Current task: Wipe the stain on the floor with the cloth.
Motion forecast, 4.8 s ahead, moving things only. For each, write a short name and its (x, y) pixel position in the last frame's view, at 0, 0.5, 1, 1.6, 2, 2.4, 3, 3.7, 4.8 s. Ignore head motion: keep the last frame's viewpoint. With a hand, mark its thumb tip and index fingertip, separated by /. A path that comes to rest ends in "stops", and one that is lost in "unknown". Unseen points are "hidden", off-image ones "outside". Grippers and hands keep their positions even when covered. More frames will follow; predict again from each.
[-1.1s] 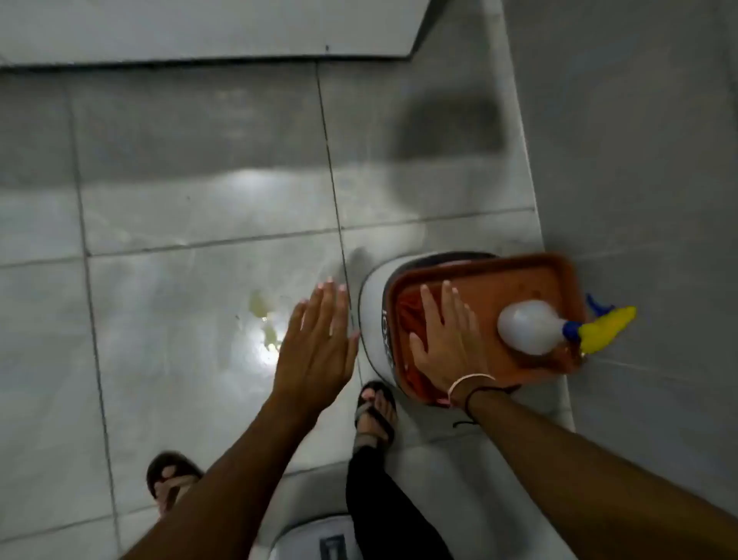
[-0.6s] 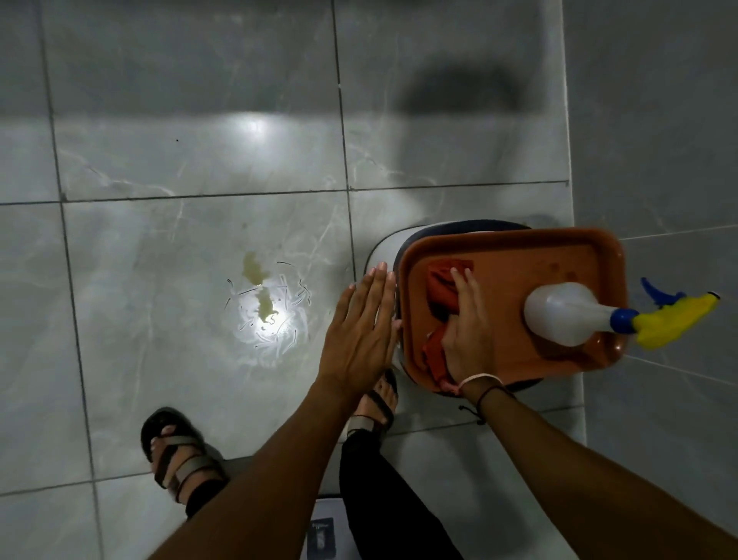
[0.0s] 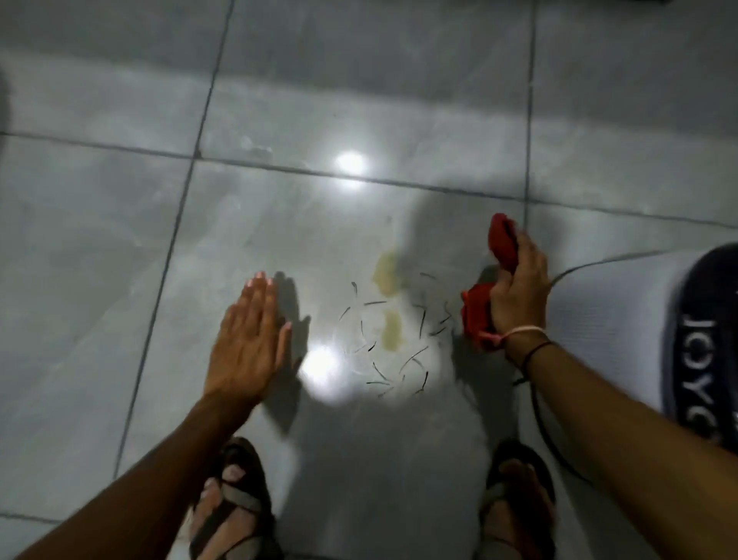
red cloth: (490, 285) (449, 221) (361, 271) (356, 425) (414, 261) (378, 409) (387, 446) (367, 432) (485, 236)
left hand: (290, 322)/(264, 282) (271, 331)/(259, 293) (258, 329)/(242, 295) (256, 326)/(241, 291) (258, 334)/(248, 296) stops
right hand: (510, 274)/(518, 229) (437, 208)/(447, 175) (368, 286)/(328, 264) (343, 455)/(312, 435) (386, 243)/(391, 216) (366, 419)/(346, 404) (378, 467)/(348, 448) (352, 454)/(328, 429) (471, 219)/(473, 189)

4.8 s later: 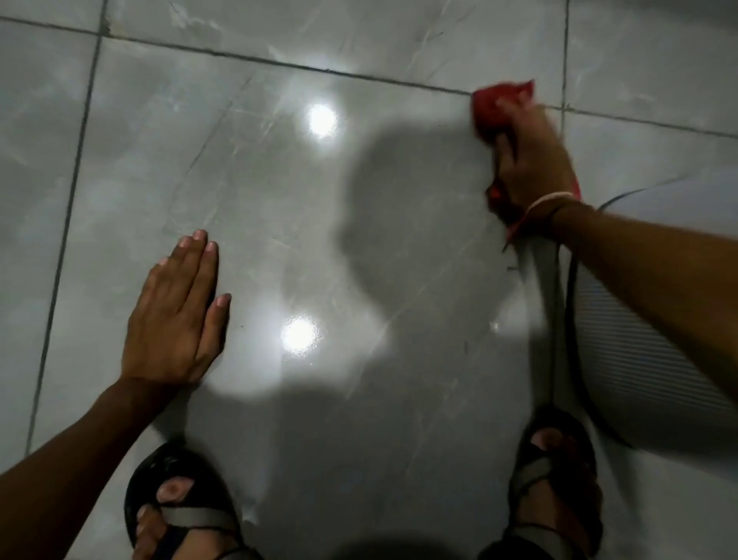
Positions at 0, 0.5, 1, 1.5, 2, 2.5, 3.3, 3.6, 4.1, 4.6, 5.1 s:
red cloth: (515, 154) (350, 409) (372, 291) (346, 150) (438, 311) (377, 383) (351, 271) (433, 285) (382, 449) (499, 188) (412, 168)
right hand: (496, 134)/(499, 92) (335, 435)/(312, 418) (343, 305)/(325, 271) (303, 138)/(296, 105) (418, 328)/(392, 301) (355, 404)/(329, 369) (326, 279)/(313, 234) (416, 300)/(394, 273) (381, 480)/(344, 470) (487, 152)/(504, 129) (384, 176)/(371, 140)

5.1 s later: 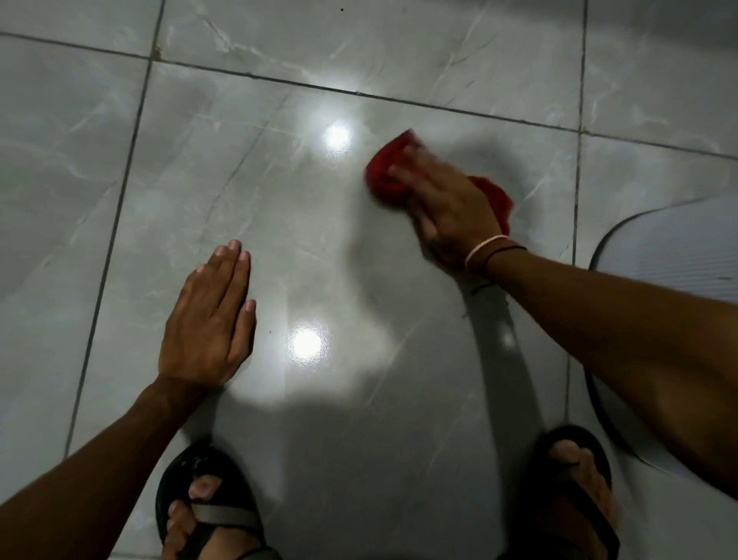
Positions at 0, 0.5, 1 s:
red cloth: (436, 193) (497, 301) hidden
left hand: (245, 301)/(236, 253) (245, 314)/(234, 264) (717, 291)/(645, 111)
right hand: (410, 200)/(397, 166) (477, 303)/(480, 251) unknown

